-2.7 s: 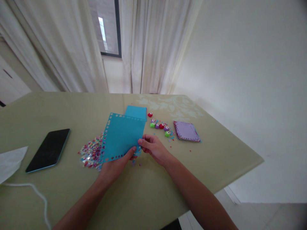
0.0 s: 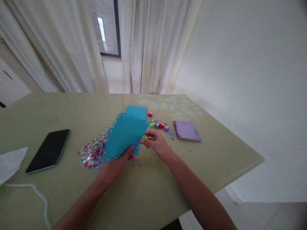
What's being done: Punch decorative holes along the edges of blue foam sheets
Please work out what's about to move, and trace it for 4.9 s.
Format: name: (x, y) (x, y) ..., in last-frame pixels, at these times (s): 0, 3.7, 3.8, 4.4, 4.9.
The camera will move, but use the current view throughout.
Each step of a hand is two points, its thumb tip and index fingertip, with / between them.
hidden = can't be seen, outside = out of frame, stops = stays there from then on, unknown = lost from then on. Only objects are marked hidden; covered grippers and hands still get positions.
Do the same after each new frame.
blue hole-punched sheet: (125, 136) (128, 134) (123, 132) (117, 130) (124, 132)
purple mini craft punch: (166, 128) (166, 128) (166, 128) (164, 133) (149, 138)
left hand: (132, 147)/(131, 154) (135, 144)/(133, 139) (132, 142)/(131, 140) (130, 141)/(129, 150) (134, 145)/(132, 155)

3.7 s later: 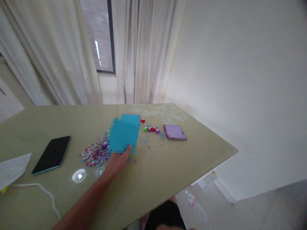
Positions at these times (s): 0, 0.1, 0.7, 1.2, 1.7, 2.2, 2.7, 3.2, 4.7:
blue hole-punched sheet: (124, 136) (120, 135) (115, 132) (121, 133) (122, 134) (122, 134) (124, 135) (127, 136) (103, 129)
purple mini craft punch: (157, 131) (157, 131) (155, 135) (142, 137) (141, 139) (142, 139) (141, 139) (140, 139) (127, 148)
left hand: (130, 144)/(129, 142) (128, 143)/(126, 142) (127, 141)/(126, 149) (130, 144)/(129, 153) (130, 145)/(130, 154) (131, 144)/(130, 152) (131, 145)/(130, 155) (133, 146)/(131, 154) (118, 136)/(119, 146)

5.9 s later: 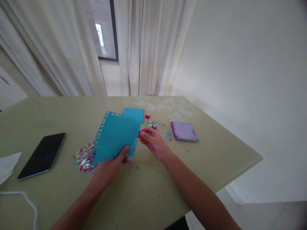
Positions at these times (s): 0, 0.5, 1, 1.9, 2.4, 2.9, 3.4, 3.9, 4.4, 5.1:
blue hole-punched sheet: (117, 136) (122, 138) (122, 139) (116, 137) (110, 136) (115, 132) (118, 132) (117, 132) (123, 134) (122, 133)
red mini craft punch: (141, 134) (140, 135) (139, 137) (144, 130) (132, 152) stops
purple mini craft punch: (154, 127) (154, 127) (154, 127) (154, 127) (154, 127) (156, 132) (144, 132) (143, 134) stops
left hand: (128, 148)/(127, 160) (130, 149)/(126, 162) (132, 149)/(129, 162) (127, 146)/(126, 159) (123, 144)/(124, 159) (126, 143)/(123, 155) (125, 144)/(123, 156) (125, 143)/(123, 154) (129, 146)/(126, 157) (129, 145)/(126, 156)
right hand: (140, 133)/(141, 133) (140, 132)/(141, 134) (137, 136)/(139, 138) (141, 131)/(142, 129) (138, 141)/(136, 134) (156, 133)/(154, 128) (141, 133)/(142, 133) (142, 131)/(143, 134) (142, 131)/(143, 136) (143, 130)/(143, 137)

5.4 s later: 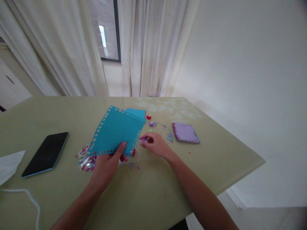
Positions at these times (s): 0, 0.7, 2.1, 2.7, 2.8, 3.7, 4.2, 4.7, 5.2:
blue hole-punched sheet: (118, 132) (117, 132) (122, 135) (125, 136) (124, 136) (126, 140) (119, 135) (114, 133) (117, 134)
purple mini craft punch: (144, 139) (131, 161) stops
green mini craft punch: (151, 131) (151, 134) (146, 132) (147, 133) (147, 133) (145, 134) (149, 131) (137, 153) (137, 153)
purple mini craft punch: (152, 124) (152, 124) (152, 124) (152, 124) (152, 124) (152, 124) (152, 124) (153, 129) (154, 132)
left hand: (126, 143)/(124, 156) (125, 143)/(124, 156) (130, 147)/(126, 160) (131, 148)/(126, 160) (131, 148)/(126, 161) (132, 149)/(128, 159) (128, 145)/(125, 157) (125, 143)/(123, 156) unknown
right hand: (139, 143)/(140, 141) (151, 138)/(149, 131) (149, 127)/(146, 133) (148, 126)/(148, 135) (149, 127)/(147, 133) (143, 132)/(146, 136) (144, 134)/(145, 133) (146, 133)/(145, 123) (155, 133)/(152, 131)

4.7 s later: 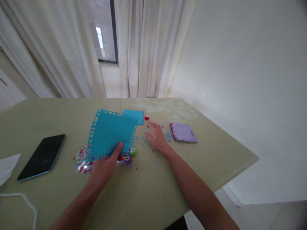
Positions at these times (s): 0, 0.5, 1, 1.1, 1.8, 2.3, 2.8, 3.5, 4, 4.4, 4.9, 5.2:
blue hole-punched sheet: (112, 134) (116, 135) (119, 136) (120, 137) (117, 136) (119, 135) (118, 136) (118, 135) (119, 136) (123, 137) stops
purple mini craft punch: (151, 129) (153, 132) (148, 132) (147, 132) (145, 131) stops
right hand: (145, 133)/(144, 124) (153, 133)/(150, 132) (141, 134)/(143, 129) (141, 133)/(145, 129) (140, 135)/(143, 129) (140, 137)/(143, 129) (139, 138)/(142, 130) (140, 138)/(143, 130) (139, 139)/(142, 130) (143, 133)/(145, 130) (144, 131)/(147, 134) (144, 132)/(146, 134)

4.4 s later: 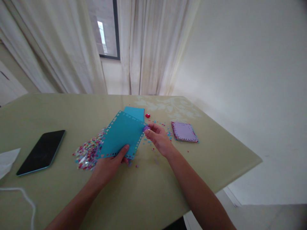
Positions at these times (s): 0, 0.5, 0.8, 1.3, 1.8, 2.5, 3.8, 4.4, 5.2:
blue hole-punched sheet: (123, 135) (124, 135) (124, 135) (118, 132) (109, 130) (96, 130) (105, 130) (112, 133) (116, 133)
purple mini craft punch: (146, 129) (145, 131) (146, 131) (151, 129) (140, 149) (141, 148) (138, 151) stops
red mini craft punch: (148, 116) (148, 116) (148, 116) (148, 116) (148, 116) (148, 116) (151, 123) (149, 128) (148, 128)
left hand: (129, 146)/(125, 158) (130, 147)/(126, 161) (130, 146)/(126, 161) (127, 144)/(123, 157) (119, 141)/(119, 156) (110, 138)/(109, 152) (118, 140)/(115, 152) (123, 145)/(118, 156) (125, 145)/(119, 159)
right hand: (144, 131)/(146, 128) (145, 129)/(147, 132) (144, 130)/(147, 133) (149, 126)/(147, 127) (139, 153)/(138, 149) (133, 155)/(131, 147) (151, 124)/(150, 120) (148, 127)/(147, 125) (147, 129)/(145, 126)

